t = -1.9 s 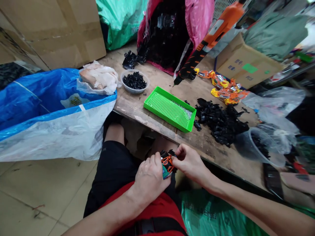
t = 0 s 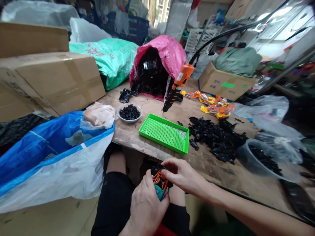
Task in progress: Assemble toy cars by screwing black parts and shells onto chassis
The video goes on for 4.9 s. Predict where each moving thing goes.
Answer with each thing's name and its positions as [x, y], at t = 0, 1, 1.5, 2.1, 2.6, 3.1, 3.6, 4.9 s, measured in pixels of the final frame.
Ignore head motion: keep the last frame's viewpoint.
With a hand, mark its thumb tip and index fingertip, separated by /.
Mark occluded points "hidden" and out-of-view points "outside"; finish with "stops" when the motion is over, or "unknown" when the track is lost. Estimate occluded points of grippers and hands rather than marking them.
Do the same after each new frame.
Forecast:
toy car with orange frame: [160, 182] [158, 165] [158, 164] stops
orange electric screwdriver: [178, 86] [180, 85] [166, 95] [156, 104] [155, 105] [154, 106] [159, 102] [172, 130]
left hand: [159, 187]/[151, 171] [156, 173]/[146, 160] [156, 171]/[146, 159] [157, 172]/[147, 160] [157, 172]/[147, 160] [157, 172]/[147, 160] [158, 171]/[147, 160] [161, 169]/[151, 163]
right hand: [162, 172]/[160, 170] [170, 93]/[175, 84] [157, 100]/[157, 93] [146, 105]/[150, 107] [145, 106]/[150, 108] [145, 106]/[149, 108] [150, 103]/[154, 104] [159, 133]/[163, 136]

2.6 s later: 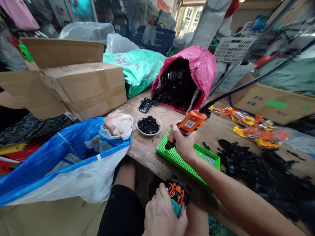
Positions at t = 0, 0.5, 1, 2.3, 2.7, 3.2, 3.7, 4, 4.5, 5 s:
orange electric screwdriver: [186, 127] [185, 128] [195, 128] [222, 188] [210, 178] [215, 139] [185, 129] [184, 129] [183, 129] [186, 129]
left hand: [174, 206]/[162, 184] [174, 205]/[162, 184] [175, 205]/[163, 184] [180, 204]/[167, 191] [179, 202]/[168, 191] [176, 206]/[163, 184] stops
right hand: [171, 124]/[175, 126] [171, 124]/[174, 126] [178, 122]/[184, 124] [191, 170]/[198, 176] [183, 165]/[190, 168] [189, 131]/[196, 133] [172, 123]/[176, 126] [170, 124]/[175, 127] [169, 126]/[173, 128] [171, 125]/[176, 127]

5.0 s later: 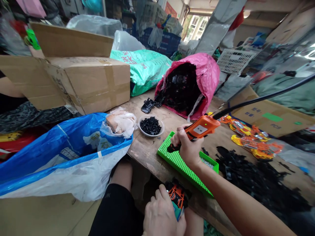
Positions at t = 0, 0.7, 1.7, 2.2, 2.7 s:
orange electric screwdriver: [194, 132] [274, 190] [242, 183] [224, 169] [281, 156]
left hand: [174, 210]/[161, 186] [177, 208]/[164, 189] [177, 207]/[164, 190] [177, 207]/[164, 189] [175, 208]/[165, 194]
right hand: [177, 127]/[181, 130] [223, 167]/[231, 177] [201, 172]/[208, 176] [194, 164]/[200, 166] [243, 154]/[244, 151]

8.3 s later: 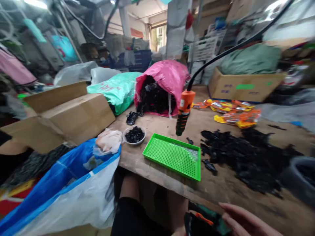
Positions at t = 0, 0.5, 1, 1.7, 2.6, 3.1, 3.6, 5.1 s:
toy car with orange frame: hidden hidden [166, 219] [157, 232] hidden hidden [177, 231] outside
small black plastic piece: hidden hidden hidden hidden hidden outside [314, 172] [176, 205]

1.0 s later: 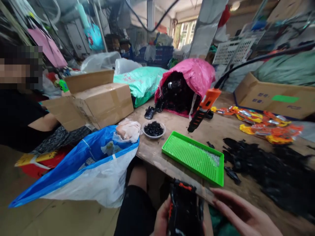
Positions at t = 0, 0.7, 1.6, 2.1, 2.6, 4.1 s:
toy car with orange frame: [185, 210] [179, 219] hidden hidden [195, 223] outside
small black plastic piece: hidden hidden hidden outside outside [199, 200]
right hand: [215, 202]/[210, 193] [215, 203]/[208, 195] outside outside outside [208, 215]/[200, 208]

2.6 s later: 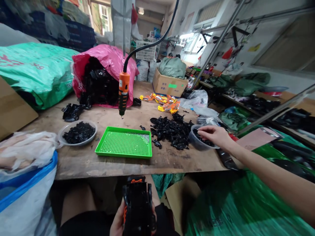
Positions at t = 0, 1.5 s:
toy car with orange frame: [138, 207] [142, 220]
small black plastic piece: [197, 132] [136, 186]
right hand: [196, 132]/[197, 132] [143, 193]/[137, 193]

